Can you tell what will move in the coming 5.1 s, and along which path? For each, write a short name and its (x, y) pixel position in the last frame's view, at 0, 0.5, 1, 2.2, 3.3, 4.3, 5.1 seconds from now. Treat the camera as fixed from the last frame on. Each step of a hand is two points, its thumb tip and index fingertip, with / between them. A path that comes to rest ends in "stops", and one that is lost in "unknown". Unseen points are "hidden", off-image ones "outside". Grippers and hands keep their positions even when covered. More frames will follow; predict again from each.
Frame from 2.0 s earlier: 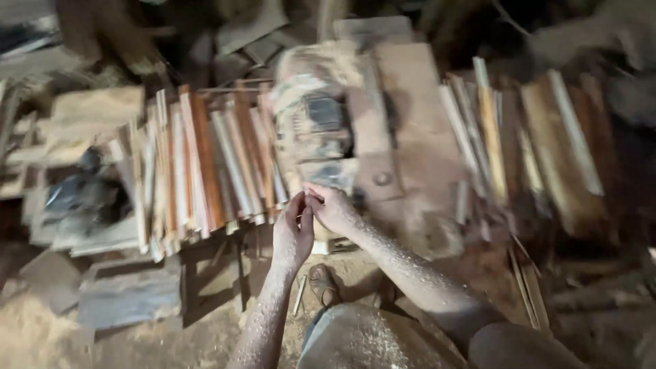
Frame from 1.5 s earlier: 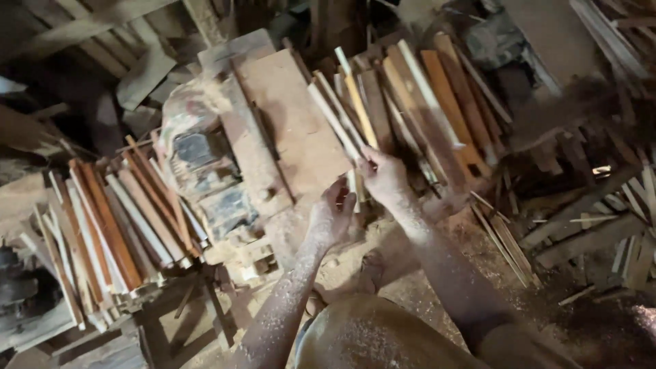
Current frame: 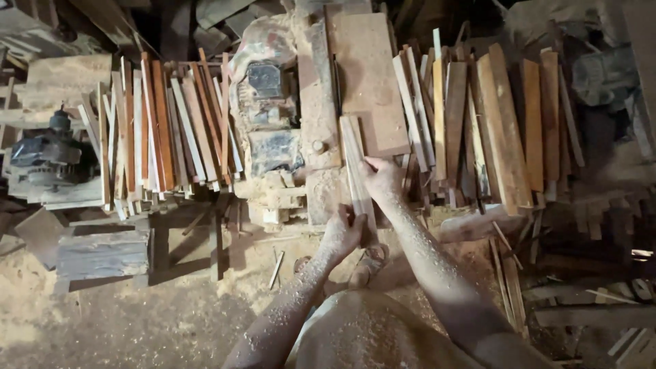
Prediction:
pale wooden board: (358, 176) (352, 171) (351, 154) (351, 166) (352, 172) (347, 124) (352, 158)
left hand: (366, 214)/(355, 211) (360, 246)/(347, 206) (350, 228)/(349, 186) (357, 211)/(341, 208) (362, 245)/(351, 207) (344, 191)/(349, 170) (357, 218)/(349, 191)
right hand: (361, 161)/(365, 157) (348, 156)/(352, 152) (349, 137)/(353, 135) (357, 188)/(357, 185) (347, 157)/(353, 155) (347, 152)/(353, 148) (352, 178)/(360, 175)

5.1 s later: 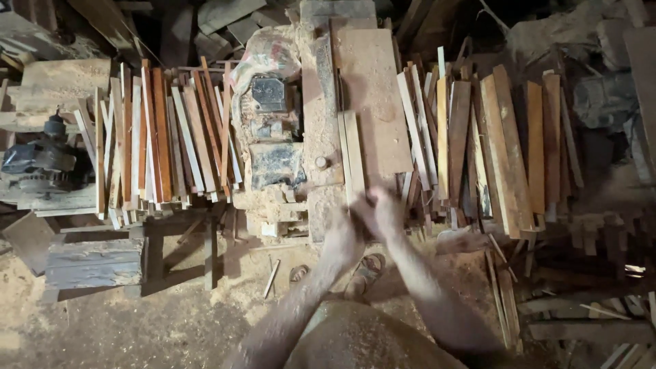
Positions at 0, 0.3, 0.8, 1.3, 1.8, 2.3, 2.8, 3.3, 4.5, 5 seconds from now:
pale wooden board: (354, 172) (385, 179) (388, 178) (351, 190) (346, 165) (343, 140) (342, 116) (348, 189) (348, 182) (344, 152)
left hand: (358, 234)/(351, 207) (390, 232)/(383, 222) (390, 223)/(389, 219) (361, 253)/(346, 230) (350, 249)/(349, 208) (356, 223)/(351, 183) (358, 193)/(346, 156) (359, 234)/(350, 232) (357, 260)/(351, 221) (351, 233)/(350, 192)
right hand: (353, 192)/(361, 188) (385, 201)/(393, 192) (385, 189)/(392, 181) (337, 184)/(343, 185) (335, 163)/(341, 164) (344, 163)/(347, 164) (345, 148)/(347, 148) (356, 219)/(352, 215) (341, 165)/(347, 162) (343, 155)/(347, 154)

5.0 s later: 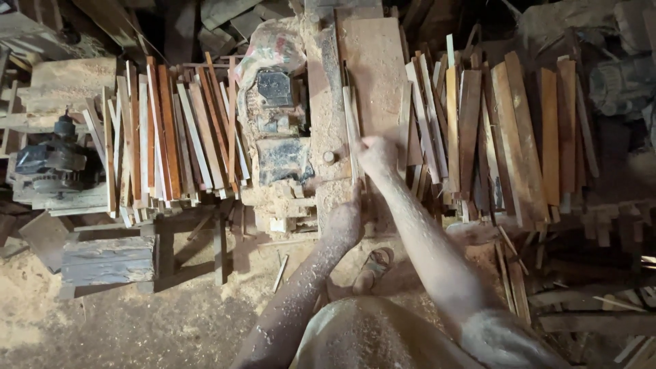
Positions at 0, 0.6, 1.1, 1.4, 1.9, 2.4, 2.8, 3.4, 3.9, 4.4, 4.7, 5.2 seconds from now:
pale wooden board: (354, 141) (352, 110) (363, 185) (386, 177) (351, 177) (193, 153) (172, 131) (180, 118) hidden hidden hidden hidden
thin pale wooden strip: (404, 137) (404, 137) (404, 137) (400, 147) (355, 172) (219, 148) (195, 133) hidden hidden hidden hidden hidden
orange and brown wooden board: (550, 137) (550, 137) (550, 137) (550, 137) (550, 137) (550, 137) (550, 137) (550, 137) (550, 137) (542, 127) (573, 130) (424, 186)
left hand: (361, 225)/(360, 183) (367, 184)/(358, 148) (375, 242)/(355, 226) (385, 218)/(380, 199) (367, 233)/(356, 211) (233, 191)/(224, 181) (202, 165)/(179, 155) (282, 178)/(278, 161) (436, 190)/(435, 172) (519, 188)/(517, 160) (517, 186)/(513, 163) (433, 210)/(421, 204)
right hand: (351, 145)/(355, 144) (356, 142)/(359, 141) (366, 220)/(371, 222) (389, 187)/(397, 179) (362, 226)/(355, 212) (242, 188)/(243, 178) (209, 164)/(215, 161) (288, 170)/(286, 153) (461, 159)/(470, 148) (522, 142)/(541, 147) (548, 136)/(555, 150) (414, 197)/(427, 192)

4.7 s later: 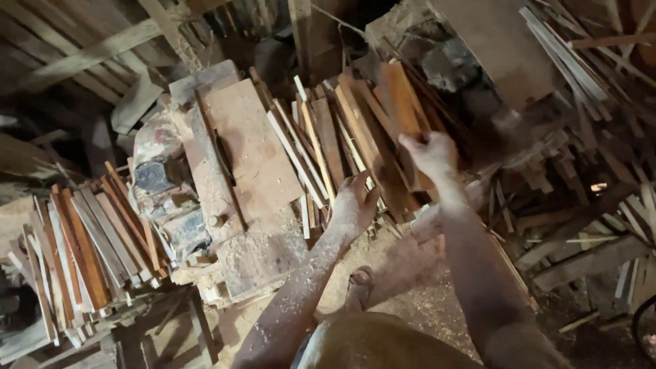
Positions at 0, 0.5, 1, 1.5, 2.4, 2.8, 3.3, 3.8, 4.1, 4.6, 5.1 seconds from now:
orange and brown wooden board: (408, 125) (304, 220) (276, 240) (273, 237) (265, 224) (263, 214) (258, 199) (254, 188) (252, 183) (247, 173) (270, 254)
left hand: (381, 190)/(374, 170) (310, 242)/(312, 235) (287, 276)/(291, 269) (290, 280)/(294, 274) (284, 301)/(266, 262) (275, 291)/(262, 251) (270, 272)/(258, 234) (265, 259)/(257, 224) (259, 251)/(251, 218) (264, 234)/(240, 207) (281, 292)/(280, 291)
right hand: (392, 137)/(413, 143) (309, 230)/(323, 219) (276, 229)/(288, 222) (262, 235)/(286, 217) (278, 211)/(283, 204) (275, 203)/(280, 195) (269, 191)/(274, 183) (265, 180)/(270, 173) (266, 173)/(269, 167) (262, 162)/(265, 156) (289, 243)/(277, 233)

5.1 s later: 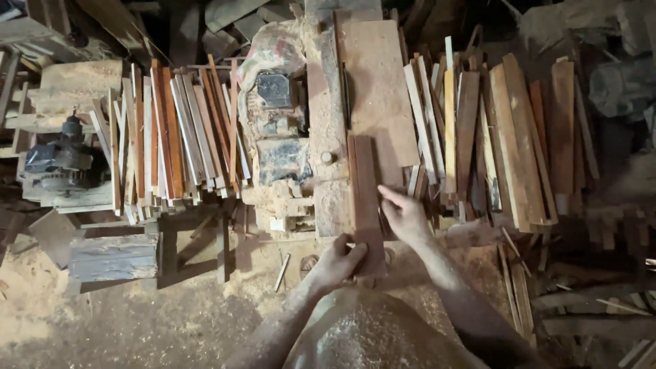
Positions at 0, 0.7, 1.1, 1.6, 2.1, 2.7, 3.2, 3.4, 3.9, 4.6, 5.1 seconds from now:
orange and brown wooden board: (366, 205) (366, 191) (362, 179) (360, 162) (358, 146) (356, 129) (355, 120) (356, 128) (407, 180) (415, 178) (361, 188)
narrow orange wooden strip: hidden hidden hidden hidden hidden hidden hidden hidden (381, 180) (409, 151) (409, 151)
left hand: (364, 245)/(356, 242) (370, 246)/(355, 220) (368, 255)/(354, 214) (351, 238)/(354, 196) (349, 218)/(353, 176) (345, 198)/(352, 162) (365, 188)/(349, 149) (358, 195)/(353, 160) (391, 226)/(390, 215) (402, 223)/(388, 212) (381, 255)/(360, 225)
right hand: (381, 201)/(375, 188) (366, 175)/(374, 171) (358, 166)/(367, 163) (358, 151)/(366, 147) (355, 136)/(364, 132) (355, 119)/(363, 117) (354, 108)/(361, 106) (357, 125)/(362, 122) (410, 181)/(417, 173) (435, 198)/(413, 224) (356, 173)/(365, 174)

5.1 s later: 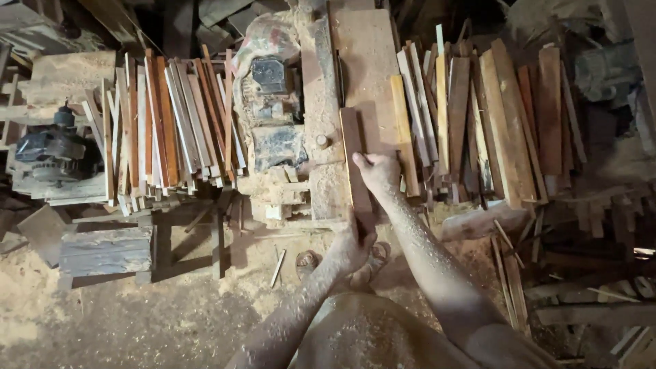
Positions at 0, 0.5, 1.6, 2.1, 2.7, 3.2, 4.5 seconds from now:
orange and brown wooden board: (357, 170) (355, 157) (350, 116) (346, 97) (355, 174) (377, 138) (352, 149)
left hand: (377, 234)/(356, 206) (363, 231)/(355, 190) (354, 192)/(352, 153) (354, 164)/(348, 127) (361, 212)/(355, 231) (365, 204)/(356, 194) (352, 219)/(352, 207)
right hand: (351, 156)/(360, 157) (354, 144)/(361, 147) (353, 141)/(361, 140) (352, 124)/(358, 124) (365, 200)/(366, 198) (365, 158)/(366, 150) (338, 144)/(357, 140)

